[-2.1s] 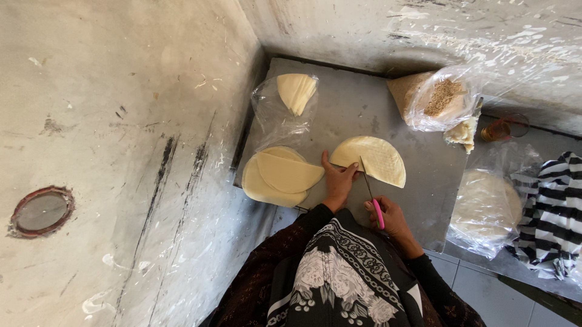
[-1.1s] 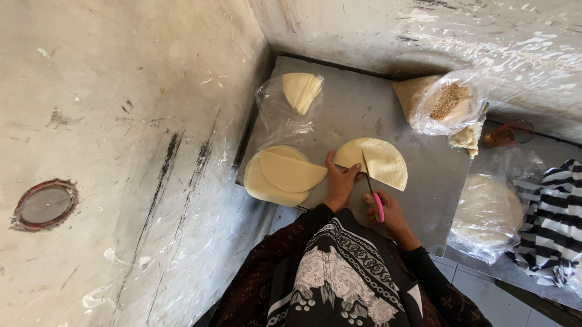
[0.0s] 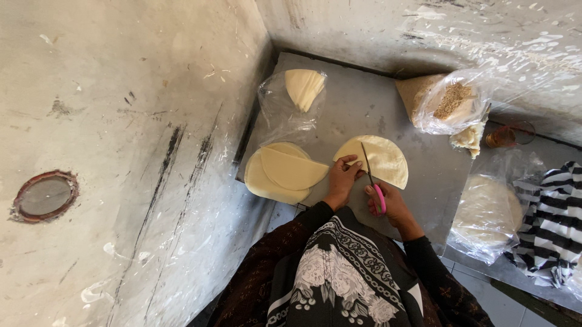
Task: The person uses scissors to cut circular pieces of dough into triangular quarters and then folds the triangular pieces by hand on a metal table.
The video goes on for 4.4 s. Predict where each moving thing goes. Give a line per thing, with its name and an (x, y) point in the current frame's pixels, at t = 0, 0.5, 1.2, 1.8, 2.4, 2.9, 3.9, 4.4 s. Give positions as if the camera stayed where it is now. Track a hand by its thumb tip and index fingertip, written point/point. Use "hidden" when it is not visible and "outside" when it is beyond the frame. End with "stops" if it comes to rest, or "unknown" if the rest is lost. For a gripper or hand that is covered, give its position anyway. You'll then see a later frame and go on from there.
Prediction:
pink-handled scissors: (373, 184) (373, 177) (371, 172) (369, 172) (395, 188) (410, 200) (417, 213) (420, 213)
pale layered dough piece: (375, 157) (375, 155) (374, 155) (374, 156) (383, 159) (383, 159) (387, 164) (402, 171)
triangular dough wedge: hidden hidden hidden hidden (350, 163) (358, 175) (365, 184) (365, 184)
left hand: (360, 162)/(357, 157) (359, 161)/(357, 156) (358, 162)/(356, 157) (358, 163)/(356, 157) (352, 174)/(342, 162) (357, 163)/(352, 150) (373, 154)/(372, 141) (410, 170)/(405, 155)
right hand: (367, 188)/(367, 193) (366, 179)/(367, 184) (365, 172)/(365, 181) (360, 173)/(362, 179) (388, 194)/(387, 193) (401, 205)/(401, 203) (406, 217)/(409, 214) (407, 217)/(412, 213)

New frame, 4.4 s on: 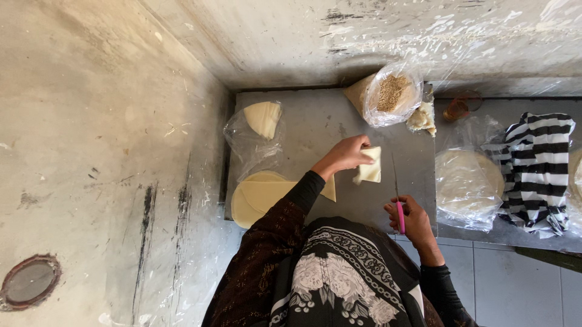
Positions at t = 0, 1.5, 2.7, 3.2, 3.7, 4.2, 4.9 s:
pink-handled scissors: (398, 199) (366, 196) (359, 192) (357, 191) (354, 189) stops
pale layered dough piece: (368, 164) (348, 146) stops
left hand: (375, 162)/(368, 149) (338, 170)/(341, 160) (342, 163)/(341, 158) (341, 164)/(342, 160) (340, 165)/(343, 161) (341, 164)/(341, 156) (339, 160)/(340, 155)
right hand: (387, 206)/(392, 201) (367, 198)/(363, 207) (352, 196)/(354, 198) (351, 194)/(353, 196) (346, 194)/(350, 196) (345, 194)/(350, 199) (346, 189)/(348, 196)

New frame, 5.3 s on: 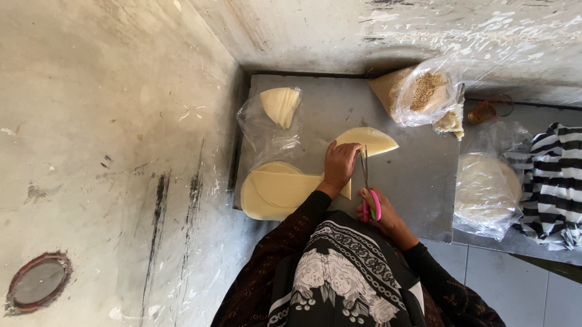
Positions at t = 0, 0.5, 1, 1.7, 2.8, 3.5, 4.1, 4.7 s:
pink-handled scissors: (367, 186) (366, 177) (368, 177) (368, 179) (371, 177) (369, 175) (370, 173) (368, 168)
left hand: (358, 151)/(359, 147) (357, 157)/(360, 151) (356, 162)/(360, 156) (354, 143)/(338, 130) (358, 141)/(347, 124) (358, 143)/(348, 126) (355, 136)/(351, 132) (356, 138)/(352, 132)
right hand: (363, 189)/(358, 194) (361, 179)/(359, 184) (360, 180)/(362, 186) (358, 183)/(363, 190) (366, 180)/(363, 189) (360, 177)/(363, 185) (367, 177)/(364, 185) (360, 169)/(360, 177)

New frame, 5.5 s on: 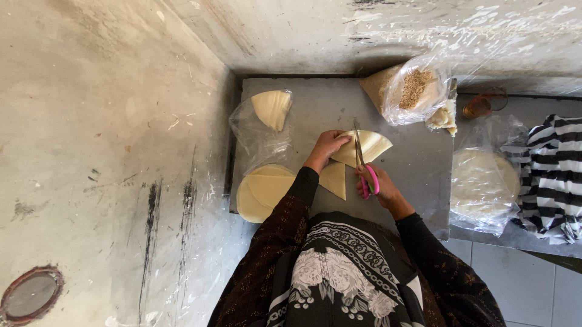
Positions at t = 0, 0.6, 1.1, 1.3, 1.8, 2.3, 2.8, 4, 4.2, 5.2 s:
pink-handled scissors: (362, 164) (368, 173) (408, 191) (404, 193) (406, 194) (415, 186) (412, 184) stops
triangular dough wedge: hidden (341, 151) (338, 202) (341, 196) (339, 194) (346, 202) stops
left hand: (349, 137)/(349, 138) (340, 138)/(339, 136) (344, 185)/(346, 181) (343, 181)/(342, 175) (339, 175)/(338, 170) (360, 177)/(366, 165) (368, 169)/(372, 152) (366, 151)/(363, 148) (357, 141)/(353, 135) (370, 146)/(371, 136)
right hand: (360, 166)/(357, 174) (361, 180)/(363, 177) (397, 199)/(404, 193) (393, 202)/(402, 195) (395, 203)/(408, 196) (402, 194)/(421, 184) (400, 193)/(418, 185) stops

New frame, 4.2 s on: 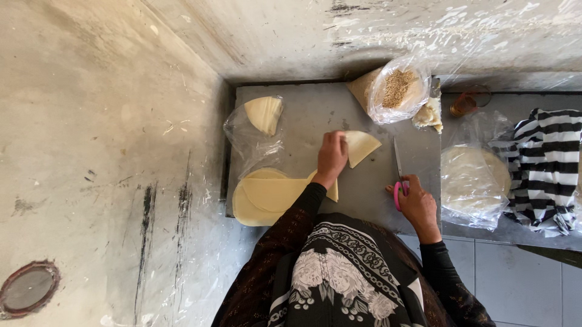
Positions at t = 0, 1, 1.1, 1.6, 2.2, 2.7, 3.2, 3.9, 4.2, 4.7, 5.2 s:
pink-handled scissors: (401, 177) (401, 180) (400, 179) (396, 183) (389, 183) stops
pale layered dough piece: (361, 146) (365, 150) (365, 150) (359, 146) (330, 183) (329, 180) (330, 181) (333, 181) (333, 181) (328, 171) (312, 127)
left hand: (347, 139)/(343, 133) (360, 143)/(360, 133) (362, 142)/(363, 135) (356, 151)/(355, 143) (329, 180)/(325, 174) (322, 174)/(316, 170) (329, 181)/(318, 168) (331, 181)/(322, 168) (331, 182)/(324, 174) (329, 173)/(323, 162) (310, 127)/(304, 113)

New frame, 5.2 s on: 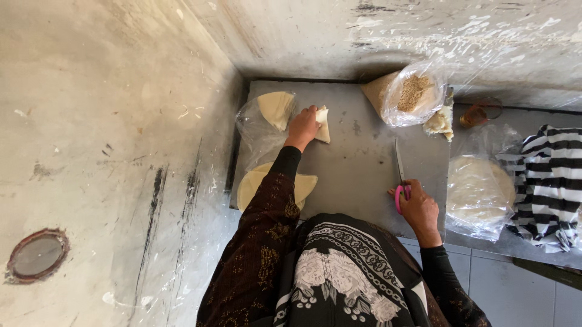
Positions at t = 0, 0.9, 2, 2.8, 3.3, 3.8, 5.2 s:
pink-handled scissors: (402, 181) (410, 164) (400, 166) stops
semicircular dough piece: (300, 185) (284, 188) (271, 192) (274, 190) (348, 139) (375, 171) (342, 162)
left hand: (320, 124)/(314, 110) (271, 183)/(269, 167) (271, 184)/(270, 175) (266, 192)/(265, 186) (328, 146)/(331, 141) (355, 175)/(352, 169) (369, 189)/(373, 187)
right hand: (390, 190)/(407, 183) (408, 174)/(415, 165) (305, 189)/(301, 175) (305, 194)/(305, 187) (377, 144)/(380, 139) (398, 150)/(401, 142) (349, 155)/(338, 146)

